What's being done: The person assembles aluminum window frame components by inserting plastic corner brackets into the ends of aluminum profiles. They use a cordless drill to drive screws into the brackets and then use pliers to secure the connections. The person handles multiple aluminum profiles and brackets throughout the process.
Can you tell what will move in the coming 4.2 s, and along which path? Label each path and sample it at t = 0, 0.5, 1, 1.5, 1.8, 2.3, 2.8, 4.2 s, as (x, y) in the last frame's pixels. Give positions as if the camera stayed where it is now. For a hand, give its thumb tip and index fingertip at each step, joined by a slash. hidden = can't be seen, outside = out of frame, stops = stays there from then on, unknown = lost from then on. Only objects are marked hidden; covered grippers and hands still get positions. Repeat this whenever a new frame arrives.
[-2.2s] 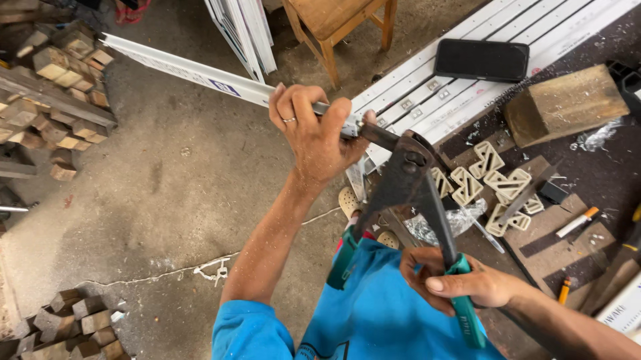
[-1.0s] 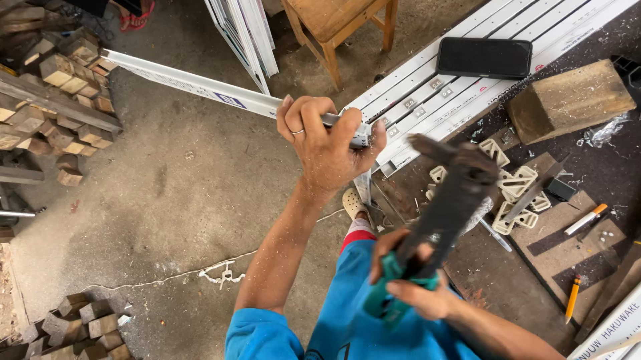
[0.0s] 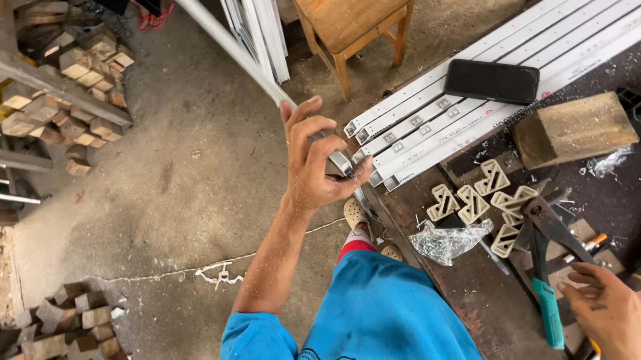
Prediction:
white L-shaped aluminum frame section: (275, 92) (265, 120) (254, 109) (244, 101) (257, 98) (267, 101) (280, 98) (302, 115)
hand rivet gun with teal handles: (551, 255) (551, 255) (551, 255) (551, 255) (551, 255) (551, 255) (551, 255) (264, 163)
left hand: (365, 151)/(345, 144) (265, 140)/(251, 128) (237, 131)/(243, 114) (241, 112)/(248, 100) (248, 107)/(259, 95) (280, 110)/(284, 93) (257, 124)/(258, 105) (308, 120)/(305, 105)
right hand: (561, 283)/(577, 265) (448, 246)/(455, 227) (369, 204)/(362, 185) (251, 105)/(225, 81) (271, 107)/(246, 77) (268, 110)/(236, 75) (529, 246)/(593, 206) (300, 119)/(332, 107)

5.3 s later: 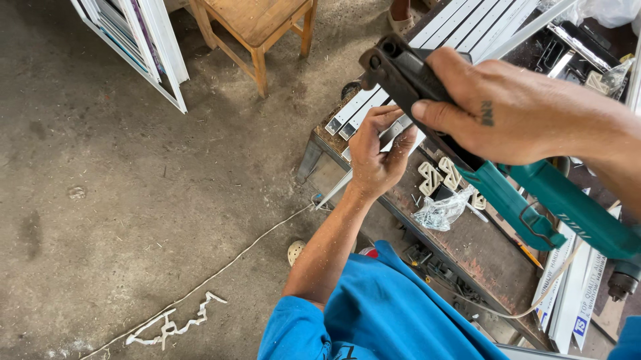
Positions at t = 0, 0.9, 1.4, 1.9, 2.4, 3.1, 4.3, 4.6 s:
white L-shaped aluminum frame section: (399, 128) (434, 110) (453, 114) (425, 126) (435, 129) (435, 126) (435, 131) (414, 142)
hand rivet gun with teal handles: (486, 160) (537, 213) (507, 229) stops
left hand: (416, 126)/(402, 115) (408, 129)/(401, 117) (415, 133)/(413, 111) (434, 136)/(413, 117) (438, 141)/(425, 116) (439, 141)/(425, 122) (447, 155)/(429, 127) (437, 147)/(420, 125)
right hand: (420, 111)/(454, 93) (516, 224)/(550, 195) (495, 171)/(527, 136) (452, 137)/(425, 105) (451, 139)/(432, 101) (457, 141)/(440, 102) (463, 133)/(434, 107) (452, 143)/(418, 116)

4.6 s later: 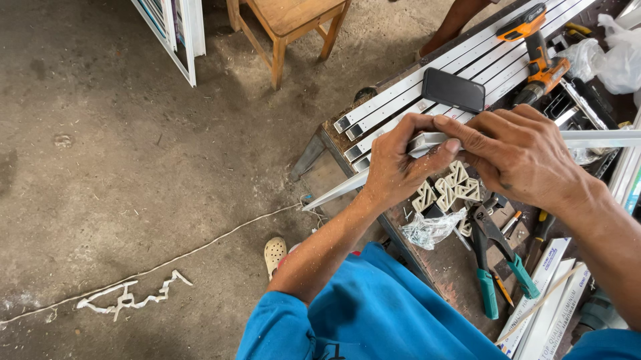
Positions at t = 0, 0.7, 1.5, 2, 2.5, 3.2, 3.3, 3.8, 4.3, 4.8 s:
white L-shaped aluminum frame section: (431, 142) (466, 143) (448, 157) (465, 157) (468, 154) (471, 172) (467, 178) (395, 163) (363, 155) (359, 162)
left hand: (456, 148)/(440, 126) (460, 172)/(456, 152) (465, 168)/(461, 153) (459, 183)/(475, 152) (464, 201)/(463, 138) (461, 207)/(491, 138) (460, 203)/(486, 144) (398, 167)/(396, 146) (379, 163)/(368, 149) (367, 171)/(356, 157)
right hand: (465, 151)/(439, 117) (473, 149)/(472, 131) (465, 151)/(472, 139) (476, 158)/(496, 106) (462, 193)/(484, 166) (473, 187)/(489, 170) (465, 193)/(489, 165) (386, 175)/(379, 164) (362, 167)/(353, 149) (355, 175)/(352, 157)

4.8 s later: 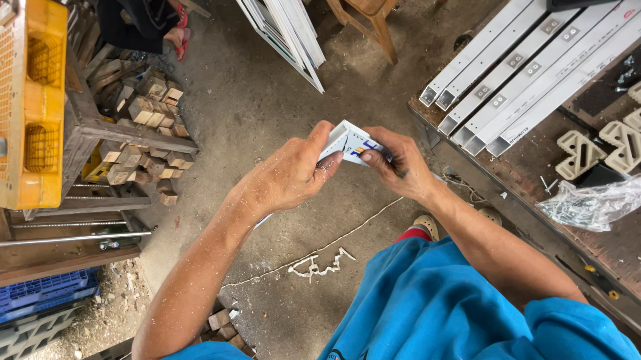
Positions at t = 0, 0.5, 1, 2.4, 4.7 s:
white L-shaped aluminum frame section: (348, 143) (376, 152) (365, 213) (402, 143) (481, 299)
left hand: (341, 157)/(325, 145) (377, 198)/(396, 119) (350, 235)/(398, 197) (407, 164)/(404, 139) (326, 177)/(331, 166)
right hand: (359, 156)/(355, 134) (367, 165)/(395, 102) (357, 224)/(376, 169) (398, 164)/(403, 147) unknown

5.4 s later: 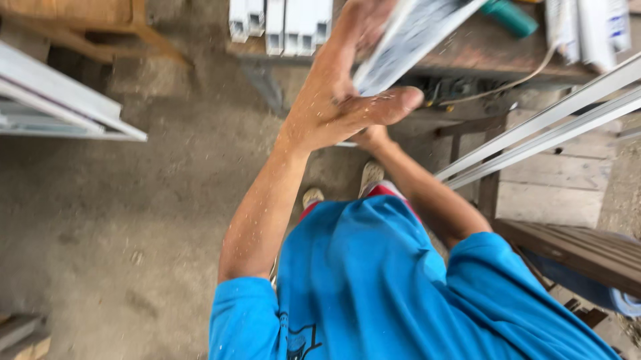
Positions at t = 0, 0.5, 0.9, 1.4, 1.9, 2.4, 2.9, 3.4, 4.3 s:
white L-shaped aluminum frame section: (401, 50) (373, 20) outside outside outside outside outside (349, 33) (349, 33)
left hand: (405, 99)/(383, 14) outside outside outside outside outside outside (300, 116)/(312, 125) outside
right hand: (341, 124)/(339, 106) (352, 94)/(348, 77) (373, 16)/outside outside outside (421, 22)/outside (446, 35)/(450, 21) (430, 54)/(428, 49) (240, 83)/(245, 93)

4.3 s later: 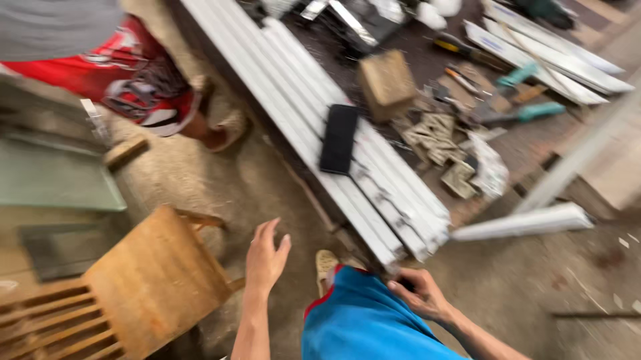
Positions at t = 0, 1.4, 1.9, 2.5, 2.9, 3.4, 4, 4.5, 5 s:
white L-shaped aluminum frame section: (521, 224) (521, 224) (521, 224) (503, 253) (507, 252) (507, 249) (508, 251) (503, 251) (501, 252)
pliers with yellow and black handles: hidden (364, 45) (427, 277) (471, 279) (478, 280) (479, 278) (473, 278) (461, 282) (461, 284)
left hand: (288, 235)/(277, 217) (323, 104)/(330, 86) (428, 210)/(441, 198) (525, 245)/(536, 254) (522, 249)/(526, 260) (520, 246)/(519, 251) (521, 249)/(515, 252) (518, 251)/(509, 254) (516, 253)/(507, 253)
right hand: (390, 282)/(394, 286) (340, 169)/(359, 156) (405, 270)/(421, 253) (462, 298)/(454, 249) (470, 303)/(459, 256) (488, 293)/(454, 265) (465, 294)/(446, 253) (467, 287)/(437, 266) (451, 295)/(436, 254)

